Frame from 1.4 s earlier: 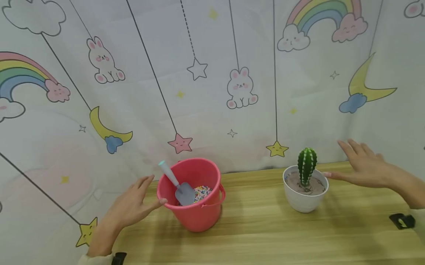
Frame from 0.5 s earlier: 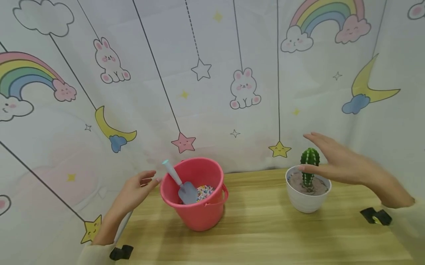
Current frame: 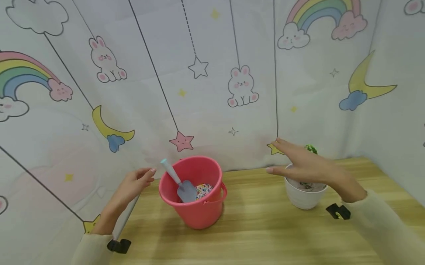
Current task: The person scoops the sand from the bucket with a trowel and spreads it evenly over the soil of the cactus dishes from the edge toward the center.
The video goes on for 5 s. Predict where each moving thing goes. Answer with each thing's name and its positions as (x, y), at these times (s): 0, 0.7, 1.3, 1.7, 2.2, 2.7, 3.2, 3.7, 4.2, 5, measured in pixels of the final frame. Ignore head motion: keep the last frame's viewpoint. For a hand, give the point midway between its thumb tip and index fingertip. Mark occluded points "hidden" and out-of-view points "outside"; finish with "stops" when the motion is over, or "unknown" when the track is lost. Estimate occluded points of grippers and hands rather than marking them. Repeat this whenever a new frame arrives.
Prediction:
light blue toy trowel: (180, 183) (180, 183) (180, 183) (181, 184) (181, 184) (181, 184) (182, 184) (185, 184) (182, 178) (192, 164)
left hand: (154, 169) (160, 166) (166, 164) (168, 164) (169, 164) (169, 164) (171, 165) (177, 166) (177, 159) (187, 148)
right hand: (265, 156) (232, 171) (212, 174) (206, 176) unknown

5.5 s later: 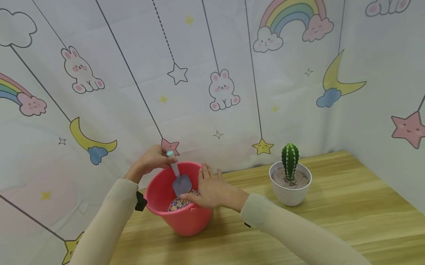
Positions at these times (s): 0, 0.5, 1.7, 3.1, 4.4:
light blue toy trowel: (178, 175) (179, 178) (179, 179) (186, 187) (188, 187)
left hand: (174, 161) (174, 163) (176, 162) (185, 170) (188, 169)

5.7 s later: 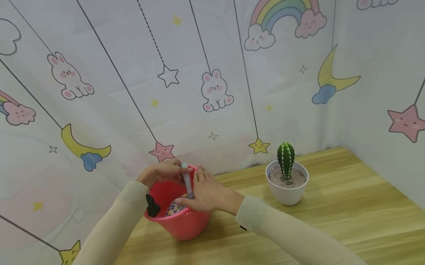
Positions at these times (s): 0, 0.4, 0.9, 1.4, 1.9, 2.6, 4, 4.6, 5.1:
light blue toy trowel: (189, 191) (187, 191) (180, 190) (175, 193) (172, 191) (169, 186) (165, 184) (168, 180) (180, 175)
left hand: (189, 173) (186, 172) (177, 172) (167, 173) (159, 172) (151, 170) (141, 170) (144, 168) (155, 161)

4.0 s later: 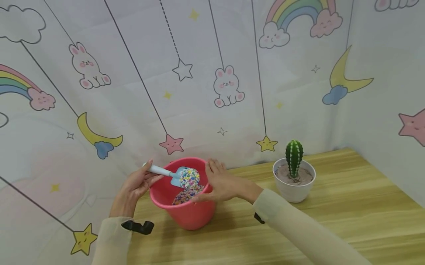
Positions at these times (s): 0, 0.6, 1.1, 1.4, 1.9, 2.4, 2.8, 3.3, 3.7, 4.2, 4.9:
light blue toy trowel: (175, 175) (177, 172) (189, 167) (196, 166) (207, 163) (218, 160) (227, 157) (237, 155) (247, 153) (256, 155) (260, 159)
left hand: (152, 161) (155, 159) (167, 153) (173, 152) (184, 149) (196, 145) (205, 142) (215, 141) (223, 139) (231, 140) (238, 145)
right hand: (196, 179) (214, 172) (234, 172) (249, 170) (276, 165) (301, 162) (306, 162) (301, 165) (295, 168) unknown

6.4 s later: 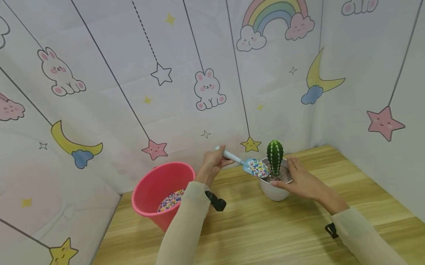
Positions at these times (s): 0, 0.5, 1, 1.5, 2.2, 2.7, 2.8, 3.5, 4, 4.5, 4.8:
light blue toy trowel: (242, 162) (242, 162) (242, 161) (241, 160) (240, 158) (240, 156) (240, 156) (243, 154) (245, 154) stops
left hand: (221, 148) (220, 148) (222, 147) (222, 145) (222, 144) (223, 141) (224, 141) (231, 138) (236, 138) stops

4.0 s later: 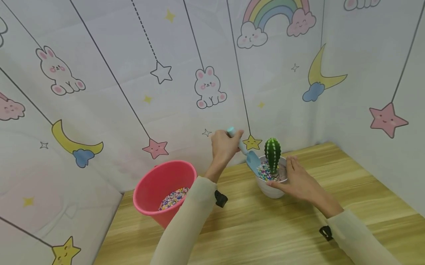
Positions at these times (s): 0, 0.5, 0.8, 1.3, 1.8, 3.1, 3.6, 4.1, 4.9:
light blue toy trowel: (246, 152) (249, 153) (247, 153) (241, 148) (227, 141) (169, 150) (167, 167) (166, 174) (167, 175)
left hand: (237, 136) (240, 136) (238, 136) (231, 130) (215, 120) (153, 131) (157, 149) (162, 156) (166, 156)

